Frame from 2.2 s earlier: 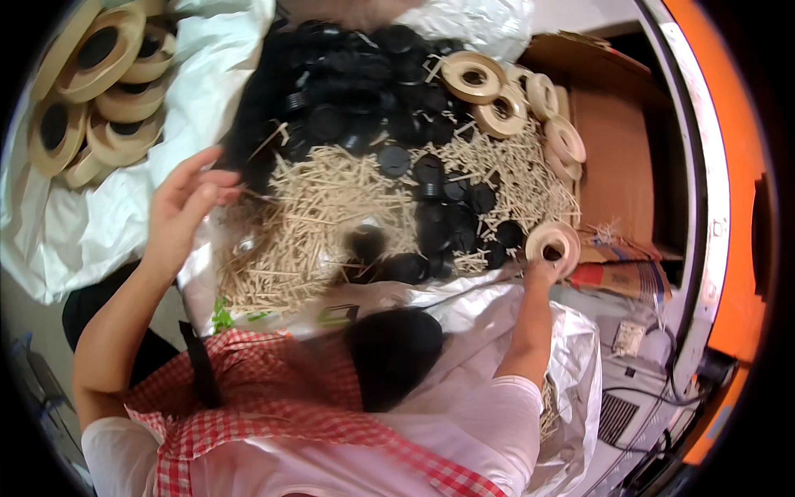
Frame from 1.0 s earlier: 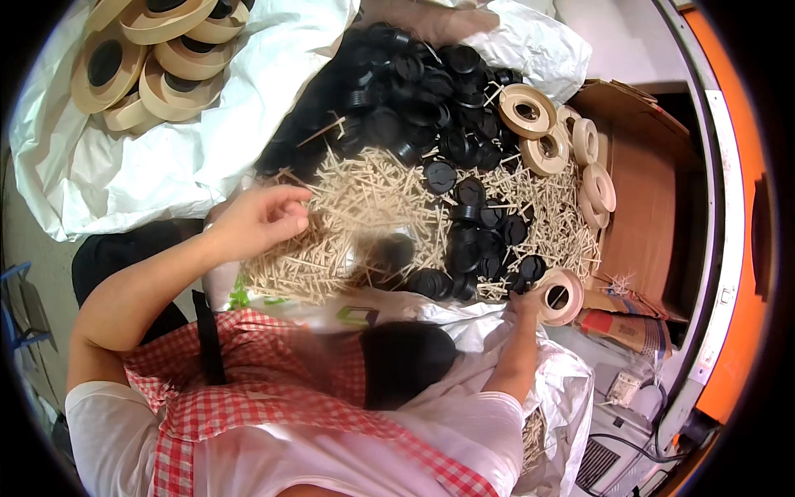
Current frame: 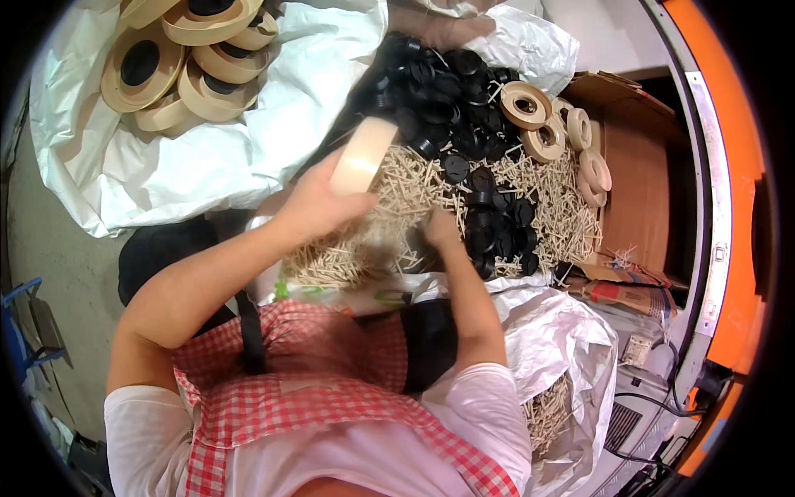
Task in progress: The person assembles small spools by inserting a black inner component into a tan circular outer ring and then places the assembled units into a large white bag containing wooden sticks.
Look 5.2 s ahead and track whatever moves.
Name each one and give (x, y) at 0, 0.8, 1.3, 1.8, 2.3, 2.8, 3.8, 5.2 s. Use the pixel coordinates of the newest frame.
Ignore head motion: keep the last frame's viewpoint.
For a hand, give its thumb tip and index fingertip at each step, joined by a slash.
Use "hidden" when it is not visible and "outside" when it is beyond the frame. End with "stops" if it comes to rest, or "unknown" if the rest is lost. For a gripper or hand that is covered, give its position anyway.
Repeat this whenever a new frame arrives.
tan plastic ring: (363, 158) (357, 193) (366, 193) (364, 185) (215, 92) stops
black round cap: (422, 240) hidden hidden hidden (214, 94) stops
large bunch of tan sticks: (370, 230) (370, 230) (370, 230) (370, 230) (370, 230) (370, 230) (357, 224) (343, 233)
white woven sack of sticks: (553, 379) (553, 379) (553, 379) (553, 379) (553, 379) (519, 394) (530, 386) (530, 386)
left hand: (374, 197)/(367, 159) (363, 214)/(372, 182) (365, 242)/(379, 202) (359, 234)/(360, 192) (326, 194)/(335, 162) (336, 235)/(323, 214) (319, 248)/(291, 233) (310, 234)/(289, 223)
right hand: (424, 218)/(433, 214) (392, 186)/(398, 169) (357, 233)/(370, 190) (366, 217)/(367, 210) (522, 343)/(532, 329) (545, 418)/(548, 416) (349, 224)/(372, 206) (355, 241)/(376, 216)

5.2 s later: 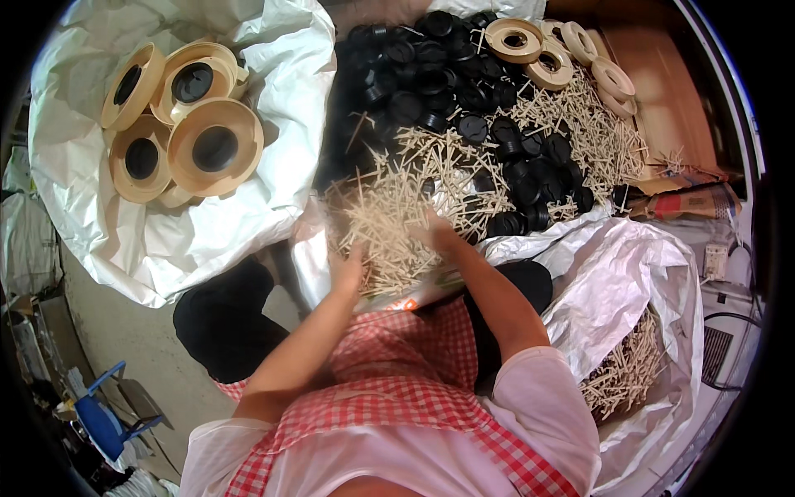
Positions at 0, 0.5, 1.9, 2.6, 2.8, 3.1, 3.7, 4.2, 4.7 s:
large bunch of tan sticks: (391, 230) (389, 236) (452, 157) (623, 372) stops
white woven sack of sticks: (621, 335) (621, 335) (621, 335) (600, 357) (603, 356) (599, 377) (628, 328) stops
small bunch of tan sticks: (453, 168) (453, 168) (453, 168) (453, 168) (453, 168) (453, 168) (433, 179) (424, 196) (402, 190)
left hand: (359, 241)/(337, 236) (360, 235)/(377, 252) (358, 175)/(426, 174) (545, 394)/(564, 378) (538, 379)/(545, 378) (521, 403)/(528, 398) (375, 287)/(382, 261) (368, 286)/(385, 260) (378, 281)/(377, 225)
right hand: (404, 234)/(419, 203) (408, 209)/(422, 195) (529, 158)/(549, 106) (657, 389)/(664, 382) (670, 365)/(683, 349) (646, 339)/(661, 299) (429, 201)/(422, 193) (415, 228)/(424, 228) (382, 217)/(376, 212)

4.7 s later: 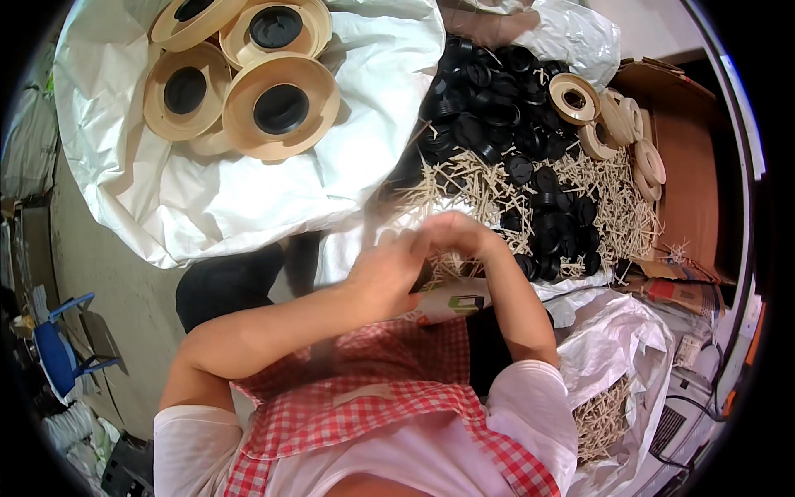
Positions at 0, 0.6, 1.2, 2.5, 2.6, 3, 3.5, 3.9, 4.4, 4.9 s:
small bunch of tan sticks: (453, 211) (458, 233) (452, 233) (462, 230) (457, 231) (455, 230) (452, 235) (452, 244) (439, 246) (438, 248)
left hand: (414, 295)/(429, 241) (414, 309)/(419, 276) (402, 306)/(409, 277) (403, 320)/(416, 282) (402, 321)/(414, 283) (401, 316)/(415, 282) (398, 318)/(415, 282) (399, 319)/(417, 284) (393, 317)/(415, 284) (389, 317)/(409, 285)
right hand: (426, 230)/(418, 222) (414, 270)/(420, 248) (394, 215)/(394, 203) (451, 193)/(468, 173) (463, 188)/(479, 158) (478, 191)/(482, 174) (461, 186)/(471, 169) (446, 232)/(457, 218) (472, 206)/(479, 217) (453, 211)/(475, 195)

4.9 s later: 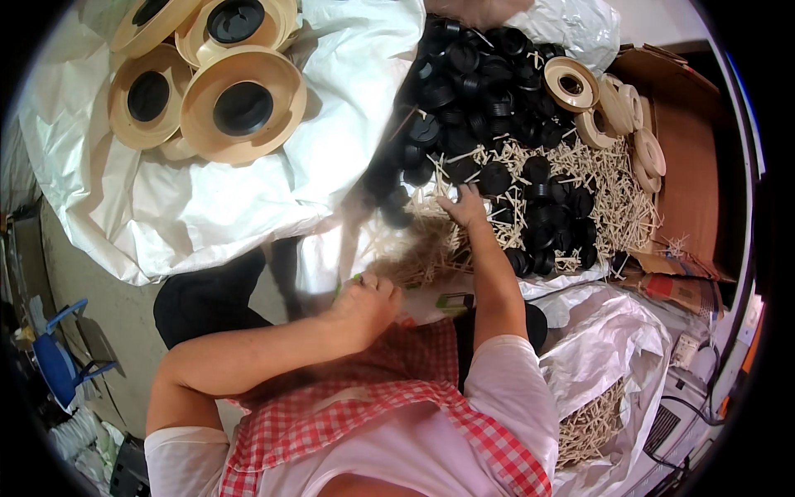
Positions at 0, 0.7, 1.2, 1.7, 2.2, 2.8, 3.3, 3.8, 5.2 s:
small bunch of tan sticks: (425, 242) (418, 244) (416, 253) (429, 243) (436, 243) (423, 247) (421, 244) (408, 248) (408, 250)
black round cap: (463, 170) (463, 170) (463, 170) (463, 170) (463, 170) (463, 170) (465, 204) (448, 205) (448, 179)
left hand: (373, 320)/(393, 285) (377, 321)/(394, 282) (379, 320)/(394, 283) (382, 319)/(388, 288) (378, 314)/(391, 281) (370, 317)/(394, 283) (372, 318)/(394, 286) (374, 312)/(394, 283) (379, 302)/(398, 261)
right hand: (441, 201)/(464, 184) (427, 210)/(443, 180) (410, 214)/(410, 197) (365, 220)/(392, 197) (364, 221)/(363, 226) (494, 212)/(525, 226) (455, 215)/(479, 207) (424, 242)/(428, 229) (438, 192)/(469, 173)

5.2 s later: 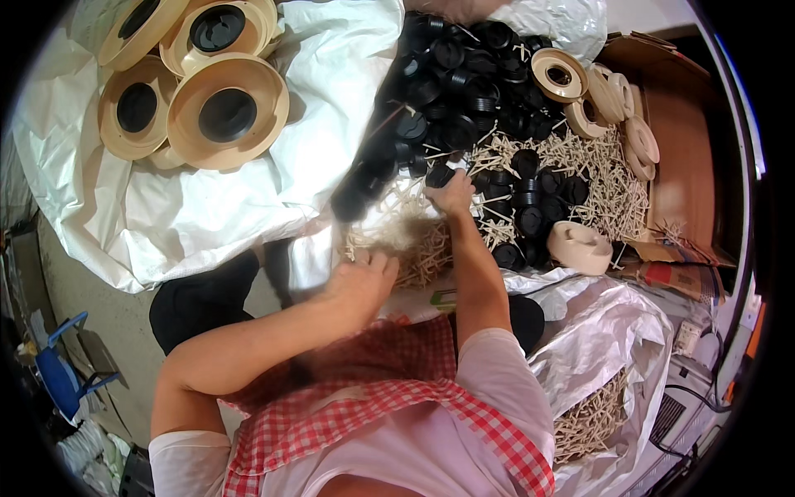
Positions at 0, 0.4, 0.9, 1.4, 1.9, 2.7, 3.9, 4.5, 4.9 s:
tan plastic ring: (579, 247) (579, 247) (579, 247) (537, 244) (433, 193) (423, 196) (386, 191) (400, 194) (402, 191)
black round cap: hidden hidden (466, 236) (466, 236) hidden hidden (429, 175) (433, 182) (429, 191)
left hand: (372, 302)/(389, 260) (371, 306)/(390, 265) (371, 299)/(391, 259) (360, 253)/(371, 207) (429, 202)/(416, 169) (397, 199)/(367, 144) (409, 240)/(415, 188) stops
right hand: (430, 188)/(461, 168) (433, 197)/(459, 169) (473, 155)/(497, 130) (510, 248)/(520, 223) (425, 217)/(448, 172) (420, 201)/(428, 175) (407, 197)/(425, 160) (421, 197)/(419, 175) (415, 214)/(407, 182)

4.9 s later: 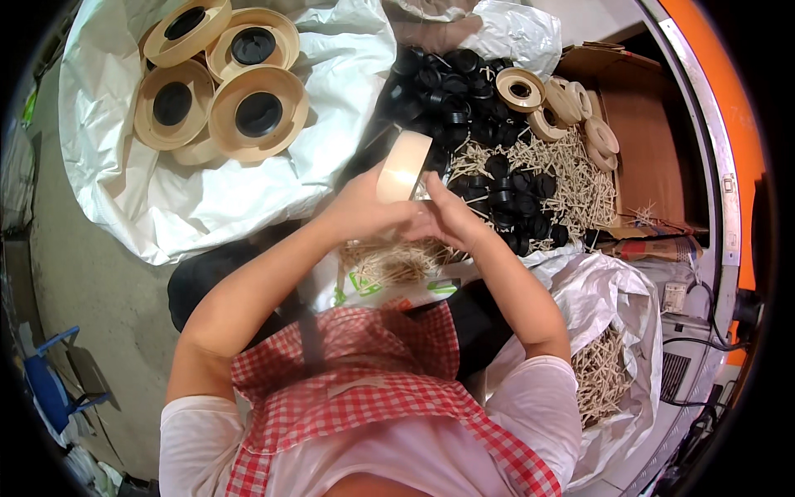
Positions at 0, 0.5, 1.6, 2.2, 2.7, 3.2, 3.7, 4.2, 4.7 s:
tan plastic ring: (404, 168) (378, 140) (273, 40) stops
black round cap: (420, 178) (395, 145) (276, 34) stops
tan plastic ring: (519, 91) (519, 91) (518, 91) (424, 114) (405, 159) (409, 162) (415, 152) (408, 199) (413, 178)
black round cap: hidden hidden hidden (440, 189) (430, 171) (431, 168) (434, 165) (424, 208) (432, 186)
left hand: (413, 207)/(410, 173) (388, 177)/(378, 142) (401, 225)/(396, 203) (416, 172)/(388, 142) (422, 184)/(420, 141) (423, 187)/(419, 135) (430, 188)/(425, 142) (421, 187)/(427, 175) (428, 191)/(431, 167)
right hand: (413, 191)/(402, 174) (429, 177)/(416, 202) (516, 132)/(519, 118) (449, 177)/(456, 140) (416, 186)/(430, 146) (416, 202)/(429, 147) (427, 183)/(435, 157) (423, 225)/(414, 208) (418, 207)/(429, 162)

